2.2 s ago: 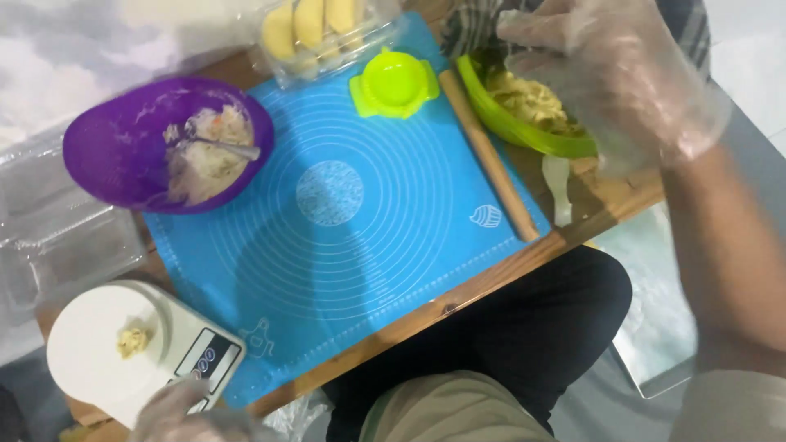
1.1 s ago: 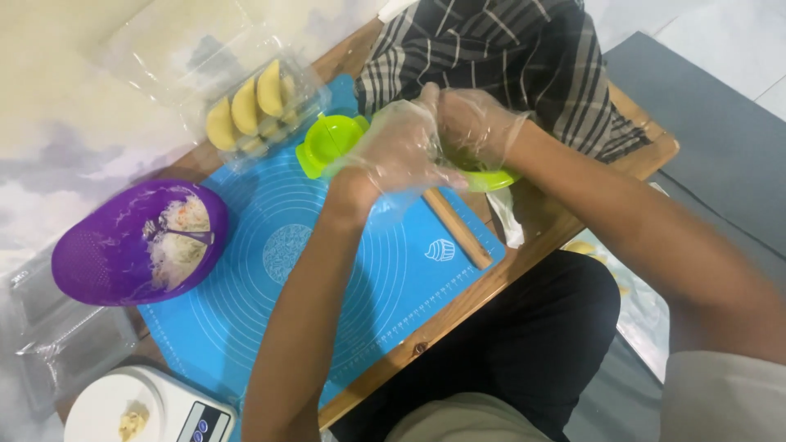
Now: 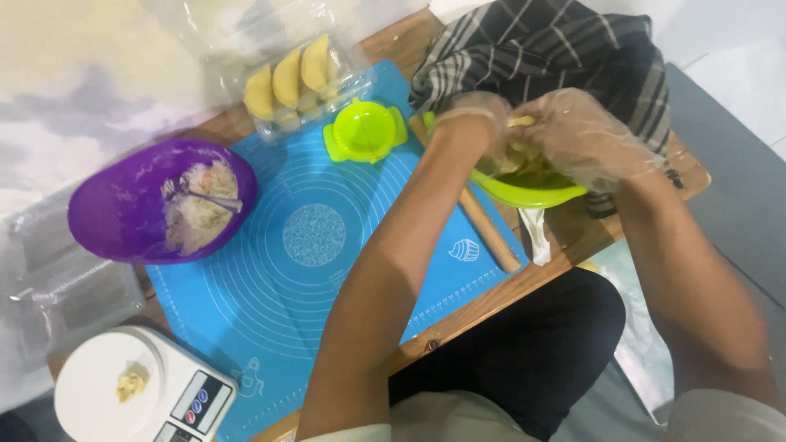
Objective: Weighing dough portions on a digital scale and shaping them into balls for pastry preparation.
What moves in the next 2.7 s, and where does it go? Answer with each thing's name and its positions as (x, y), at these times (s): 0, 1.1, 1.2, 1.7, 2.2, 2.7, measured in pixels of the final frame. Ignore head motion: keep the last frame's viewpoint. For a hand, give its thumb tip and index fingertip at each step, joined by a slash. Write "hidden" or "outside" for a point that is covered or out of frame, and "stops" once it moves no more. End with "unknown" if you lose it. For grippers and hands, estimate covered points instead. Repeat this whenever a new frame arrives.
torn strip of yellow dough: (521, 122) (237, 344) (179, 380) (81, 412) (81, 412) hidden
left hand: (495, 155)/(493, 131) (354, 425)/(381, 388) outside/(287, 433) outside outside (59, 430)/(14, 435)
right hand: (518, 136)/(501, 137) (226, 372)/(205, 351) (150, 412)/(143, 394) (32, 408)/(12, 410) (50, 403)/(44, 402) (76, 402)/(71, 397)

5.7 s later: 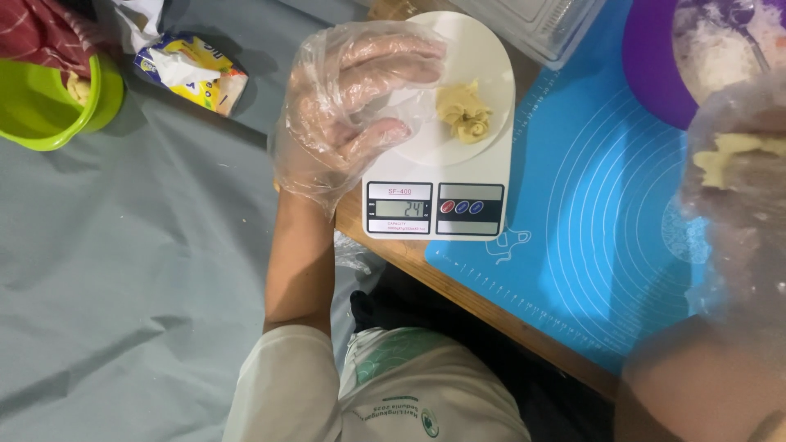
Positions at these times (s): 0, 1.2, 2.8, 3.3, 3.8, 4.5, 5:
torn strip of yellow dough: hidden (546, 95) hidden hidden (658, 93) (505, 128) hidden
left hand: (406, 125)/(437, 76) (443, 115)/(447, 80) (443, 120)/(453, 75) (430, 109)/(448, 62) (431, 111)/(445, 65) (443, 115)/(430, 69) (440, 92)/(443, 62)

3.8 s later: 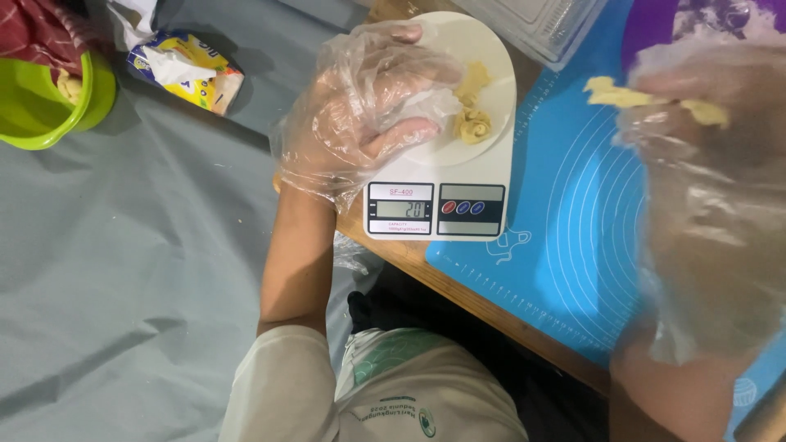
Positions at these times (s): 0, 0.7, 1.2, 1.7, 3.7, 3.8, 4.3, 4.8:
torn strip of yellow dough: (656, 101) (509, 136) hidden hidden hidden hidden hidden hidden
left hand: (436, 119)/(450, 73) (447, 122)/(434, 76) (444, 100)/(448, 70) (524, 183)/(489, 147) (405, 211)/(419, 198) (410, 202)/(403, 188) (433, 180)/(426, 171) (478, 155)/(491, 101)
right hand: (637, 115)/(623, 88) (481, 121)/(487, 126) unknown

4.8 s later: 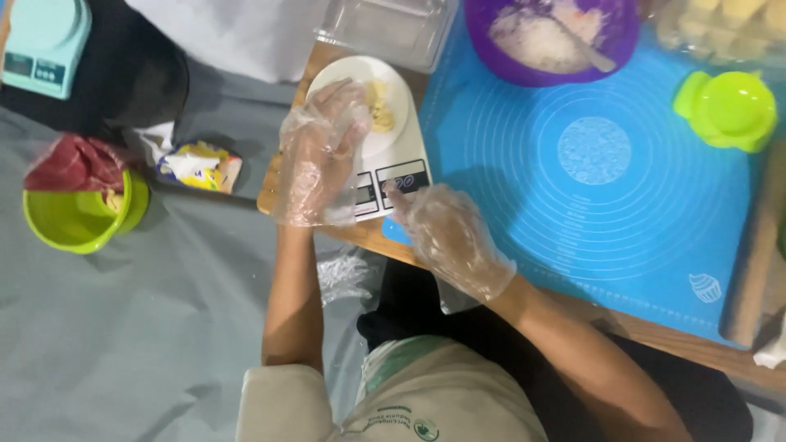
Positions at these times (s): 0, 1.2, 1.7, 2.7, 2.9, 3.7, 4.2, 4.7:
small yellow dough lump: (381, 113) (669, 115) (635, 142) (654, 128) (660, 129) (653, 142) (649, 125) (674, 138)
left hand: (361, 120)/(363, 89) (666, 122)/(679, 107) (611, 146)/(634, 117) (630, 156)/(645, 115) (627, 152)/(644, 120) (649, 148)/(666, 126) (626, 138)/(623, 129) (659, 156)/(661, 146)
right hand: (400, 211)/(390, 186) (628, 138)/(670, 100) (622, 147)/(632, 139) (625, 151)/(663, 117) (627, 158)/(664, 119) (636, 168)/(644, 156) (651, 139)/(660, 130) (647, 151)/(657, 143)

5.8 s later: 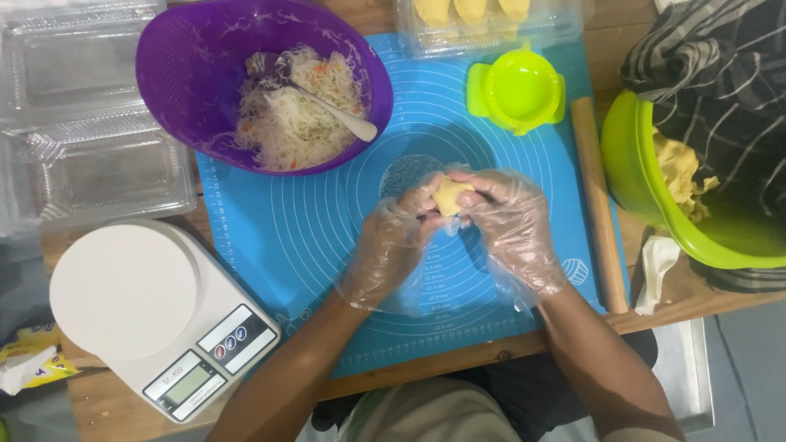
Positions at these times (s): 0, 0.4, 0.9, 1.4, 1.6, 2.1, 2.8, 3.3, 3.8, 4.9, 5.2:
small yellow dough lump: (450, 196) (453, 217) (431, 202) (441, 210) (444, 198) (432, 189) (444, 213) (432, 197) (445, 197) (433, 188) (444, 188)
left hand: (442, 211)/(442, 172) (444, 218)/(453, 190) (446, 216)/(447, 196) (445, 225)/(429, 200) (453, 226)/(434, 171) (444, 229)/(442, 199) (437, 238)/(429, 247) (437, 214)/(423, 201) (459, 215)/(453, 167) (431, 216)/(418, 214) (438, 193)/(443, 184)
right hand: (455, 198)/(458, 178) (467, 212)/(477, 197) (427, 203)/(439, 194) (432, 196)/(440, 195) (441, 185)/(447, 184) (429, 200)/(444, 177) (448, 192)/(462, 186) (443, 189)/(443, 188) (434, 208)/(447, 175) (437, 200)/(445, 172) (433, 211)/(450, 164)

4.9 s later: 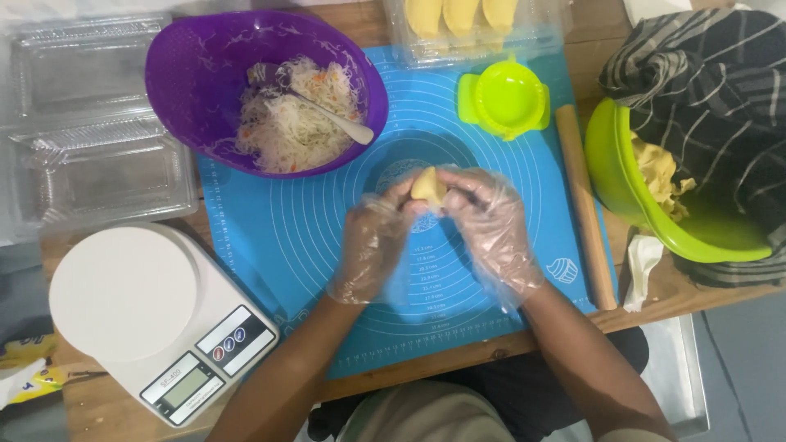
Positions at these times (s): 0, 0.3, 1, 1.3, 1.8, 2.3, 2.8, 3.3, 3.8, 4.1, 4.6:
small yellow dough lump: (426, 187) (436, 187) (437, 202) (430, 190) (435, 199) (425, 194) (434, 202) (424, 182) (434, 187) (442, 191) (434, 192)
left hand: (424, 215)/(412, 213) (430, 192)/(436, 184) (440, 215)/(439, 177) (435, 222)/(435, 181) (438, 226)/(437, 185) (435, 226)/(433, 182) (433, 227)/(429, 183) (432, 219)/(428, 173) (433, 212)/(428, 165) (433, 222)/(435, 163) (425, 211)/(425, 163)
right hand: (430, 197)/(437, 170) (426, 209)/(441, 165) (441, 193)/(452, 190) (450, 186)/(447, 170) (438, 194)/(440, 184) (420, 196)/(433, 175) (431, 198)/(445, 186) (412, 202)/(421, 165) (421, 213)/(438, 172) (436, 200)/(448, 174) (434, 187)/(442, 174)

